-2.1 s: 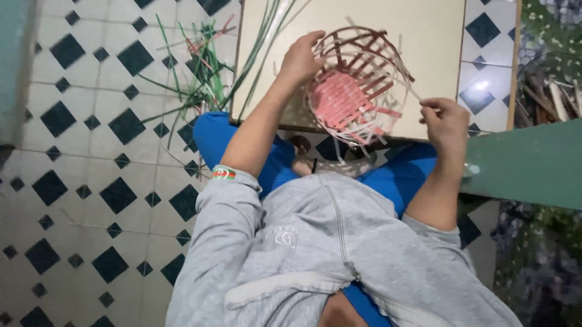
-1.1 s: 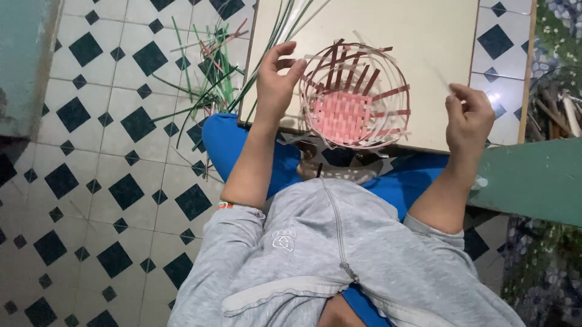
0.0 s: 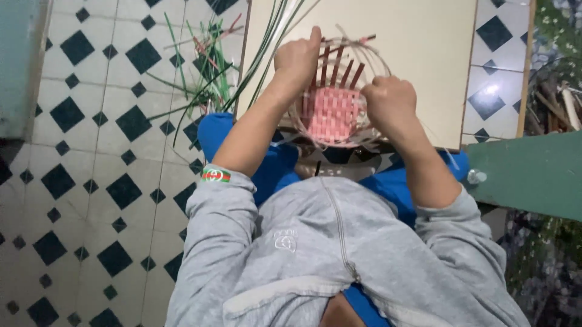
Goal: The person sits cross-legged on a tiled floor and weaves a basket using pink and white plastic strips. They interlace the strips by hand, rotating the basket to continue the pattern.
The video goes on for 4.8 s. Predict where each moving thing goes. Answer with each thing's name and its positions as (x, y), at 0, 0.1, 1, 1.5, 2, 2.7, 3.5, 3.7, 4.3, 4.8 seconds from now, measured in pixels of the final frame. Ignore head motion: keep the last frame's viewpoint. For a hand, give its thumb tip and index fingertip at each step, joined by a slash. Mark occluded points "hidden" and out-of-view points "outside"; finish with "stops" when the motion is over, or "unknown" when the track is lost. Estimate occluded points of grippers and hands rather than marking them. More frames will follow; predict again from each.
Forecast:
pink and white woven basket: (344, 93) (342, 90) (336, 92) (334, 89) (331, 92) (333, 92) (329, 93) stops
white plastic weaving strip: (375, 56) (375, 52) (352, 44) (340, 38) (331, 45) (338, 43) (343, 42) (339, 46) (343, 42) (346, 42)
left hand: (300, 57)/(313, 31) (297, 57)/(308, 30) (342, 132)/(351, 92) (328, 112)/(344, 94) (327, 114)/(341, 92) (324, 116)/(336, 92) (318, 108)/(338, 79) (323, 110)/(339, 82) (319, 104)/(335, 83) (318, 108)/(337, 82)
right hand: (382, 97)/(376, 103) (377, 99)/(375, 101) (372, 56)/(369, 57) (347, 37)/(350, 29) (343, 51)/(343, 56) (343, 45)/(344, 58) (340, 29)/(335, 42) (333, 33)/(330, 46) (368, 20)/(365, 22) (352, 55)/(351, 54)

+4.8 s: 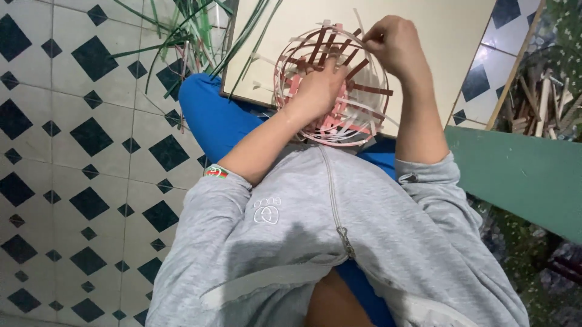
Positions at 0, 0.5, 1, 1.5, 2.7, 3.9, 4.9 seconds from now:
pink and white woven basket: (331, 85) (331, 85) (333, 84) (338, 85) (334, 94) (334, 71) (333, 71)
white plastic weaving strip: (360, 27) (354, 20) (359, 24) (368, 35) (373, 54) (385, 37) (382, 39)
left hand: (318, 98)/(342, 71) (324, 91)/(331, 68) (340, 121)/(320, 114) (327, 105)/(355, 77) (301, 74)/(293, 58) (316, 159)/(313, 156) (344, 99)/(359, 75)
right hand: (364, 44)/(362, 42) (347, 33)/(348, 39) (339, 58)/(341, 58) (405, 35)/(400, 26) (390, 57)/(385, 55) (403, 45)/(398, 44) (394, 44)/(385, 44)

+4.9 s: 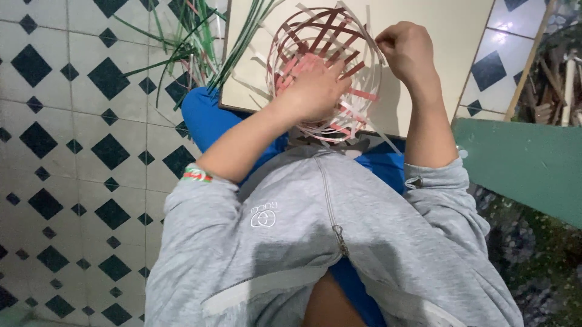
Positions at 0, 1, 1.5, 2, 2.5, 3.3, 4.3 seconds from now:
pink and white woven basket: (325, 74) (317, 84) (315, 82) (318, 83) (317, 83) (319, 80) (322, 77)
white plastic weaving strip: (373, 38) (360, 42) (359, 41) (369, 42) (355, 32) (360, 27) (351, 20)
left hand: (335, 102)/(350, 77) (324, 97)/(338, 70) (315, 98)/(348, 56) (319, 108)/(348, 65) (333, 120)/(337, 81) (332, 108)/(338, 87) (329, 69)/(338, 47)
right hand: (385, 42)/(377, 42) (353, 65)/(353, 65) (352, 63)/(351, 53) (361, 68)/(357, 57) (357, 37)/(354, 41) (341, 52)/(335, 47) (359, 28)/(354, 19)

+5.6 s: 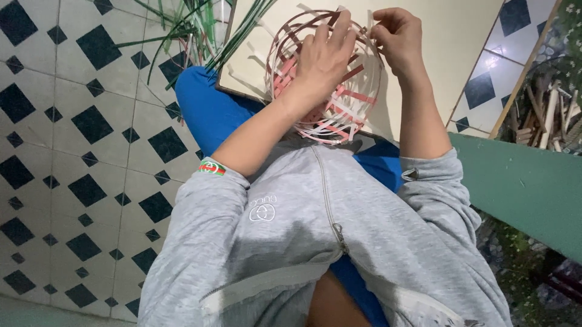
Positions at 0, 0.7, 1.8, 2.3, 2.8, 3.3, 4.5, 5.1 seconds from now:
pink and white woven basket: (324, 77) (322, 80) (322, 85) (327, 81) (327, 81) (338, 81) (334, 88) (329, 81)
white plastic weaving strip: (370, 33) (364, 41) (367, 45) (372, 51) (373, 52) (390, 58) (387, 63) (383, 58)
left hand: (323, 58)/(349, 32) (318, 67)/(341, 49) (335, 54)/(337, 33) (342, 68)/(348, 33) (283, 92)/(264, 67) (304, 84)/(300, 54) (312, 116)/(326, 104) (303, 94)/(326, 70)
right hand: (376, 30)/(373, 18) (365, 37)/(360, 33) (374, 42)/(369, 38) (382, 43)/(380, 44) (379, 46)/(369, 57) (383, 58)/(383, 62) (383, 69)/(383, 63) (374, 69)/(375, 66)

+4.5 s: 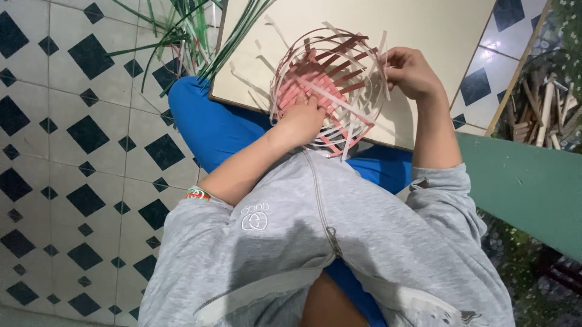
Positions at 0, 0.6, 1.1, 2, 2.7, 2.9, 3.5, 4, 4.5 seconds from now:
pink and white woven basket: (328, 92) (323, 85) (319, 85) (317, 74) (316, 75) (317, 75) (317, 78) (329, 88) (321, 74)
white plastic weaving strip: (382, 65) (377, 61) (373, 58) (369, 43) (377, 44) (381, 37) (379, 40) (381, 61) (405, 80)
left hand: (308, 121)/(321, 108) (297, 99)/(320, 74) (299, 105)/(311, 69) (315, 117)/(324, 80) (313, 118)/(321, 78) (316, 115)/(324, 79) (295, 43)/(309, 33) (330, 68)/(347, 53) (279, 49)/(274, 25)
right hand: (378, 72)/(378, 65) (368, 72)/(369, 68) (388, 73)/(387, 70) (363, 67)/(366, 64) (382, 55)/(378, 60) (378, 35)/(370, 31) (417, 6)/(415, 8) (430, 57)/(428, 50) (413, 125)/(410, 122)

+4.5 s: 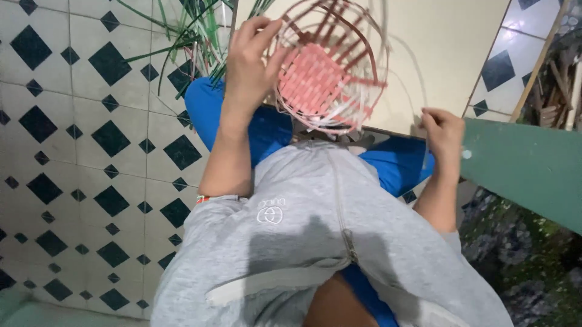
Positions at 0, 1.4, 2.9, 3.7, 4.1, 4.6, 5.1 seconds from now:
pink and white woven basket: (329, 67) (343, 77) (343, 77) (344, 70) (343, 77) (338, 75) (338, 74)
white plastic weaving strip: (416, 68) (423, 77) (401, 79) (441, 58) (418, 51) (398, 36) (398, 35)
left hand: (286, 45)/(280, 21) (298, 8)/outside (390, 82)/(387, 83) (343, 93)/(349, 62) (327, 103)/(348, 82) (321, 112)/(347, 75) (350, 74)/(349, 46)
right hand: (426, 114)/(423, 112) (438, 110)/(432, 105) (408, 92)/(411, 78) (460, 85)/(467, 70) (431, 75)/(429, 67) (399, 44)/(391, 45) (388, 49)/(383, 52)

